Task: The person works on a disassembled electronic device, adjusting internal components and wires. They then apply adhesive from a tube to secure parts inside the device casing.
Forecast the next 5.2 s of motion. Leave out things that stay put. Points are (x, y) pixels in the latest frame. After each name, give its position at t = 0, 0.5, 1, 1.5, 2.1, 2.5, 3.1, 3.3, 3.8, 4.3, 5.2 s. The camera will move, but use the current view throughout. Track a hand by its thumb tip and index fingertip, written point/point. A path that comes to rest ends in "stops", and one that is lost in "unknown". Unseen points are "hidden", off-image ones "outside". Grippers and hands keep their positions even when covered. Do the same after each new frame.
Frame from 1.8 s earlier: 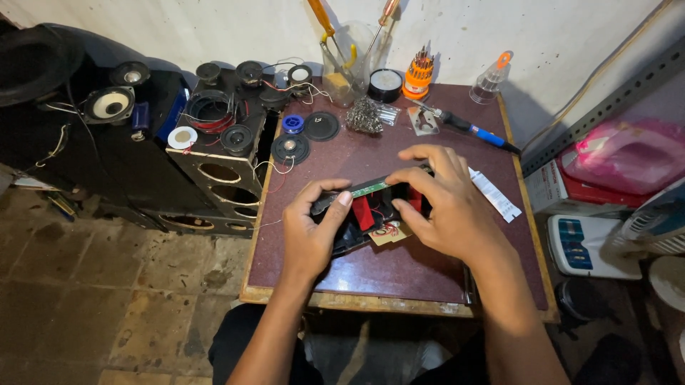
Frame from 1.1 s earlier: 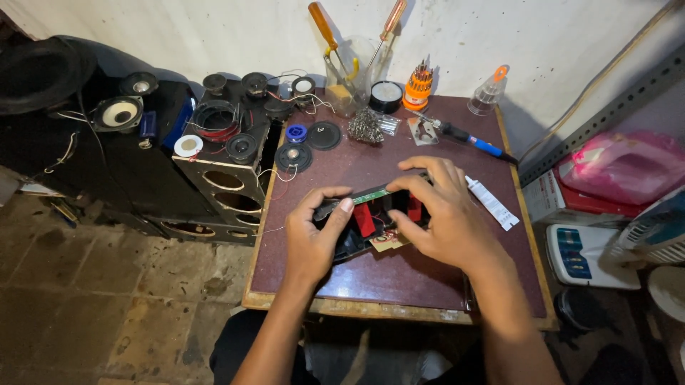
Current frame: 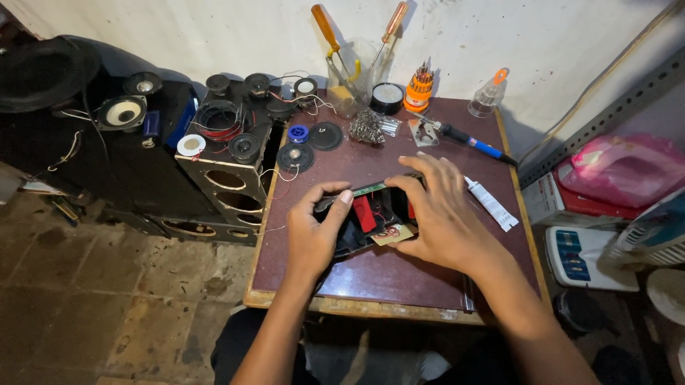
left hand: (348, 194)/(350, 189) (369, 254)/(334, 173) (360, 267)/(347, 193) (359, 264)/(348, 195) (360, 261)/(350, 197) stops
right hand: (386, 250)/(390, 182) (398, 243)/(390, 182) (399, 244)/(388, 183) (398, 245)/(391, 182) (405, 247)/(403, 173) (419, 241)/(422, 174) (420, 243)/(422, 175) (420, 243)/(418, 171) (420, 243)/(413, 180) (421, 243)/(411, 180) (418, 243)/(407, 177)

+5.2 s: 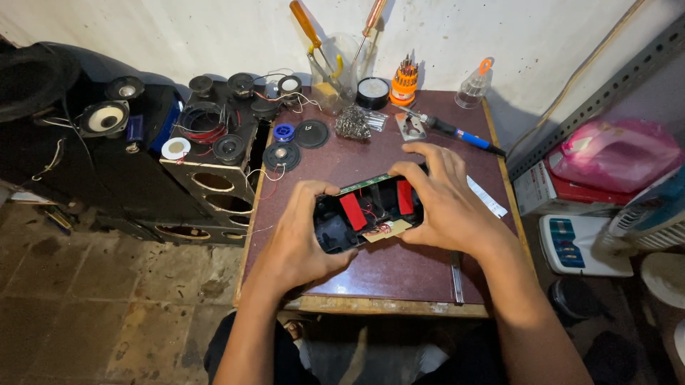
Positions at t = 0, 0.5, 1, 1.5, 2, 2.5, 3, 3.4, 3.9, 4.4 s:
open black speaker casing with circuit boards: (370, 209) (372, 208) (368, 211) (367, 211) (367, 210) (367, 210) (366, 212) (363, 217) (364, 227) (361, 231)
left hand: (350, 256)/(335, 194) (350, 257)/(337, 195) (349, 257)/(338, 195) (351, 258)/(337, 195) (349, 257)/(337, 195) (348, 258)/(338, 195) (358, 264)/(323, 170) (308, 225)/(325, 178) (339, 208)/(360, 189) (367, 216)/(382, 187)
right hand: (405, 237)/(391, 171) (409, 237)/(394, 171) (382, 247)/(367, 183) (383, 244)/(365, 181) (382, 243)/(365, 181) (385, 242)/(365, 183) (376, 236)/(370, 183) (367, 239)/(372, 199) (371, 250)/(367, 228) (370, 251)/(359, 233)

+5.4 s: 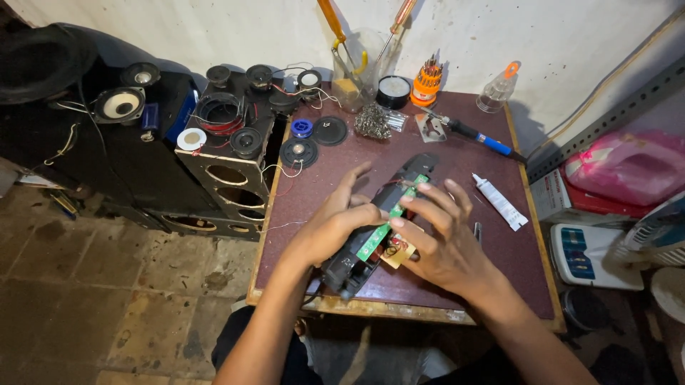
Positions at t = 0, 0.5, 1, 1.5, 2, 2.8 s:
open black speaker casing with circuit boards: (380, 227) (381, 213) (388, 206) (388, 206) (387, 204) (388, 189)
left hand: (383, 216)/(373, 166) (383, 202)/(358, 155) (396, 215)/(346, 151) (394, 219)/(339, 154) (401, 195)/(374, 159) (396, 172)/(395, 175)
right hand: (385, 253)/(388, 223) (402, 236)/(424, 183) (409, 218)/(423, 181) (404, 221)/(409, 183) (405, 221)/(408, 183) (408, 202)/(407, 168)

